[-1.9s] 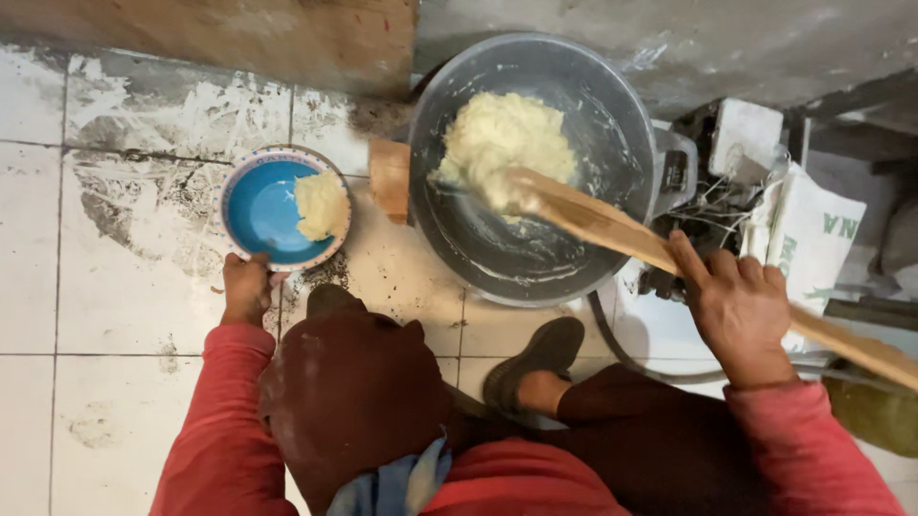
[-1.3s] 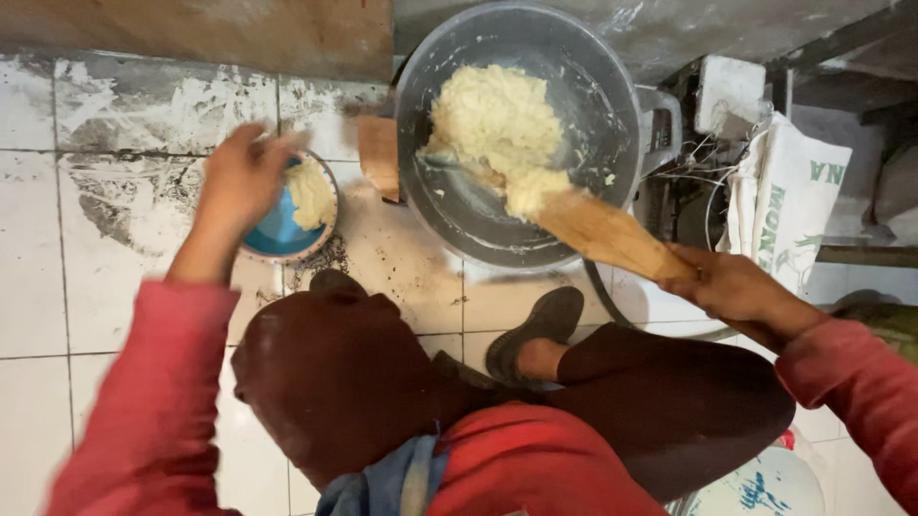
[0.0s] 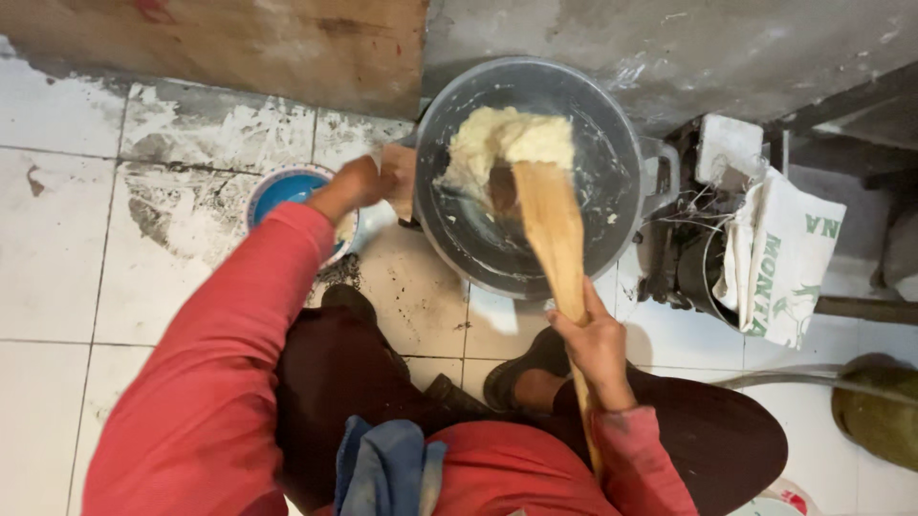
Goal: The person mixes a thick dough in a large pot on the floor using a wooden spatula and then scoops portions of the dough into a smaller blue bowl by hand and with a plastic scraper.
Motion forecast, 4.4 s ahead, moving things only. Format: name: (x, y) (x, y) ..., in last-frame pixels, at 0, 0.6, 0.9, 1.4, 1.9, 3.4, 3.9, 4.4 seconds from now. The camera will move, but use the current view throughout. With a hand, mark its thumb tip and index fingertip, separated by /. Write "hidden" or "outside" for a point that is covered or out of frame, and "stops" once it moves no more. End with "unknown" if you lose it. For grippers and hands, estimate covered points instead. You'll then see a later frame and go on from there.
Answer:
blue bowl with patterned white rim: (298, 201) (308, 214) (268, 190) (424, 116) (539, 139) (463, 75) (371, 74) (478, 95)
long wooden spatula: (571, 301) (611, 321) (615, 313) (727, 307) (731, 298) (632, 349) (584, 341) (584, 341)
left hand: (387, 173)/(370, 175) (289, 244)/(281, 247) (244, 220)/(217, 212) (384, 153)/(356, 93) (484, 165)/(477, 106) (392, 137)/(391, 77) (298, 131)/(302, 132) (404, 167)/(396, 99)
right hand: (551, 310)/(581, 276) (597, 358)/(610, 328) (601, 352)/(614, 314) (696, 328)/(727, 278) (736, 323)/(709, 277) (606, 315)/(599, 317) unknown

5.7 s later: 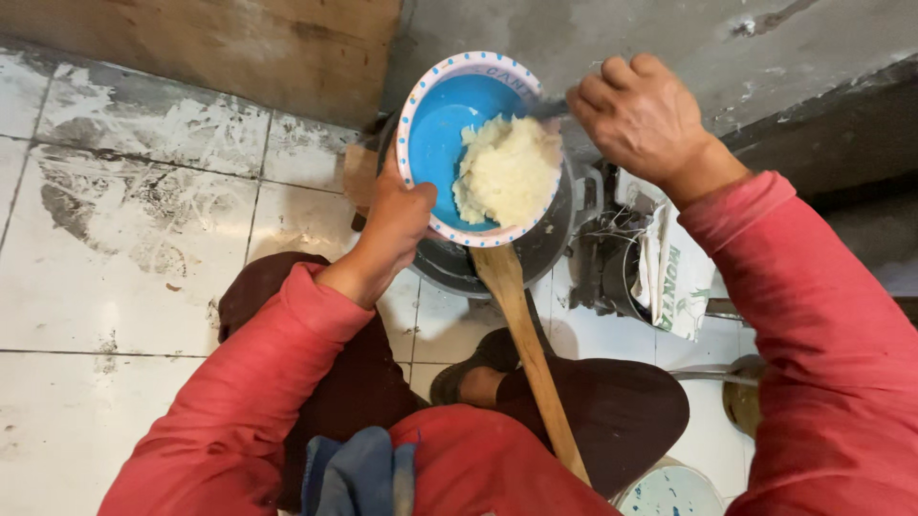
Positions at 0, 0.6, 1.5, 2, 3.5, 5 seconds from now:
blue bowl with patterned white rim: (478, 149) (479, 149) (482, 135) (482, 131) (485, 150) (238, 211)
small blue plastic scraper: (552, 109) (535, 196) (511, 196) (519, 134) (573, 142) (541, 240)
left hand: (430, 187)/(421, 117) (446, 189)/(427, 132) (449, 183)/(417, 115) (448, 179)/(431, 121) (446, 185)/(435, 130) (246, 250)/(247, 245)
right hand: (593, 117)/(579, 99) (553, 199)/(556, 200) (524, 181)/(535, 183) (553, 132)/(562, 130) (598, 157)/(603, 158) (547, 268)/(540, 274)

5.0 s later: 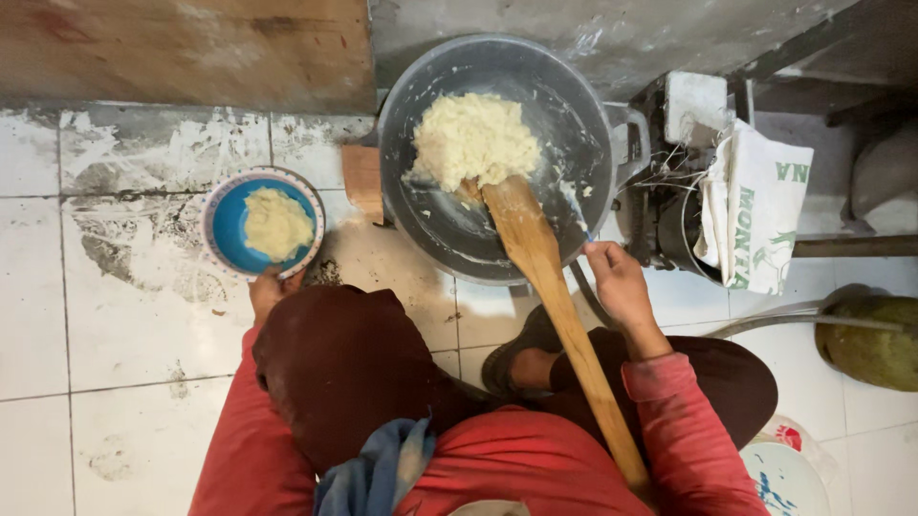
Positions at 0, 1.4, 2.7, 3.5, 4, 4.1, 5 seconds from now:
blue bowl with patterned white rim: (264, 224) (259, 227) (259, 227) (259, 227) (259, 227) (259, 227) (240, 221)
long wooden spatula: (561, 312) (573, 341) (540, 295) (539, 273) (623, 258) (642, 279) (609, 312)
small blue plastic scraper: (579, 218) (597, 227) stops
left hand: (278, 262)/(279, 256) (563, 296)/(570, 302) (371, 146)/(349, 150) (367, 152)/(346, 155) (344, 130)/(307, 132) (299, 134)/(259, 125) (213, 257)/(205, 256)
right hand: (591, 246)/(584, 252) (588, 234)/(604, 236) (521, 275)/(526, 270) (513, 268)/(527, 264) (588, 279)/(608, 270) (605, 297)/(624, 286) (584, 345)/(600, 329)

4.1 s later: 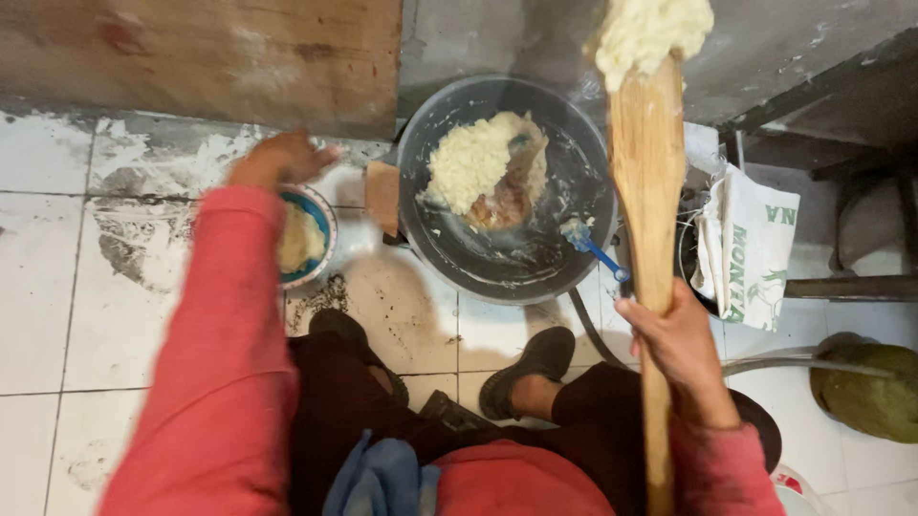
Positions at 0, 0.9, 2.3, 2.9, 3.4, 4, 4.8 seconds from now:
blue bowl with patterned white rim: (294, 236) (267, 222) (503, 142) (364, 67) (261, 172) (286, 195) (284, 203)
long wooden spatula: (654, 287) (620, 322) (769, 294) (733, 328) (589, 345) (550, 328) (559, 296)
left hand: (333, 142)/(295, 133) (237, 254)/(229, 254) (444, 168)/(461, 144) (318, 117)/(326, 92) (252, 224)/(242, 208) (295, 236)/(299, 239) (378, 187)/(383, 184)
right hand: (618, 303)/(636, 295) (595, 352)/(610, 339) (813, 341)/(773, 296) (760, 406)/(765, 353) (581, 377)/(580, 342) (549, 356)/(556, 337) (551, 313)/(561, 275)

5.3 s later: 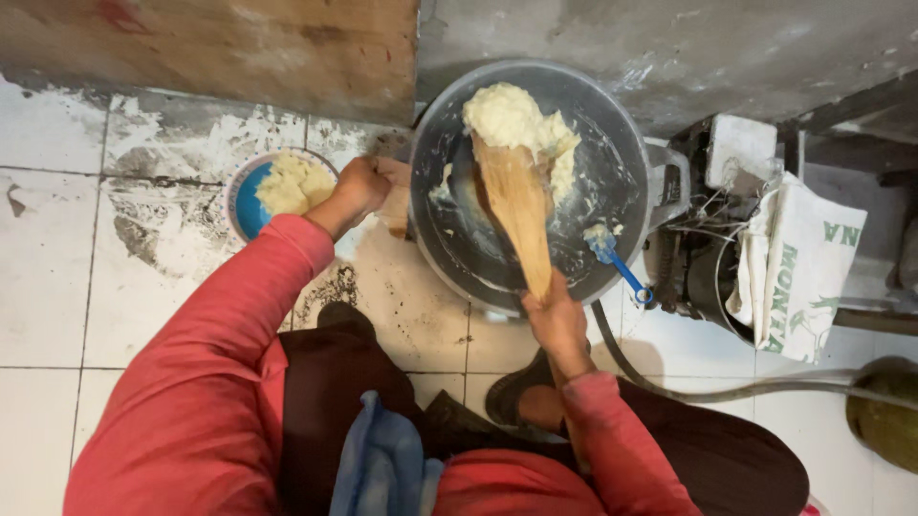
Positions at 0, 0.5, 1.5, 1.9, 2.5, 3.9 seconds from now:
blue bowl with patterned white rim: (283, 195) (283, 195) (295, 118) (542, 120) (532, 138) (399, 114)
long wooden spatula: (542, 294) (614, 330) (765, 346) (793, 321) (879, 305) (582, 328)
left hand: (391, 176)/(399, 170) (263, 228)/(254, 238) (247, 186)/(251, 147) (496, 183)/(499, 154) (468, 210)/(483, 173) (354, 201)/(355, 173)
right hand: (525, 295)/(551, 265) (596, 351)/(628, 313) (734, 359)/(797, 343) (845, 351)/(851, 315) outside/(909, 284) (564, 333)/(570, 321)

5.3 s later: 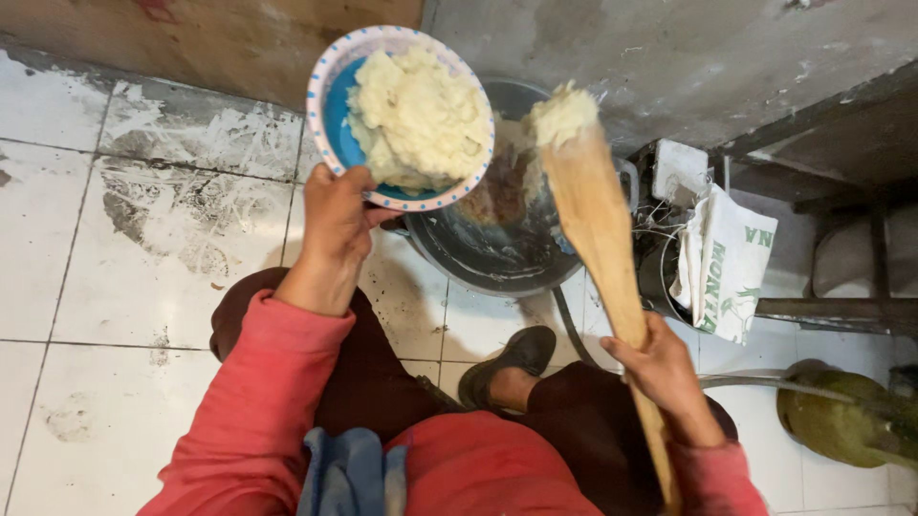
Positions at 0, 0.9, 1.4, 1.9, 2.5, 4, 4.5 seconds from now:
blue bowl with patterned white rim: (402, 119) (479, 133) (464, 127) (410, 103) (400, 118) (446, 115) (427, 98)
long wooden spatula: (628, 322) (721, 294) (771, 326) (611, 354) (552, 289) (631, 294) (709, 329)
left hand: (370, 173)/(377, 153) (438, 173)/(453, 149) (420, 169)/(435, 140) (375, 158)/(379, 138) (365, 181)/(367, 166) (408, 159)/(416, 127) (391, 150)/(401, 114)
right hand: (604, 339)/(623, 322) (768, 330)/(728, 273) (825, 385)/(790, 318) (600, 352)/(599, 351) (538, 273)/(538, 282) (643, 343)/(646, 292) (710, 373)/(720, 326)

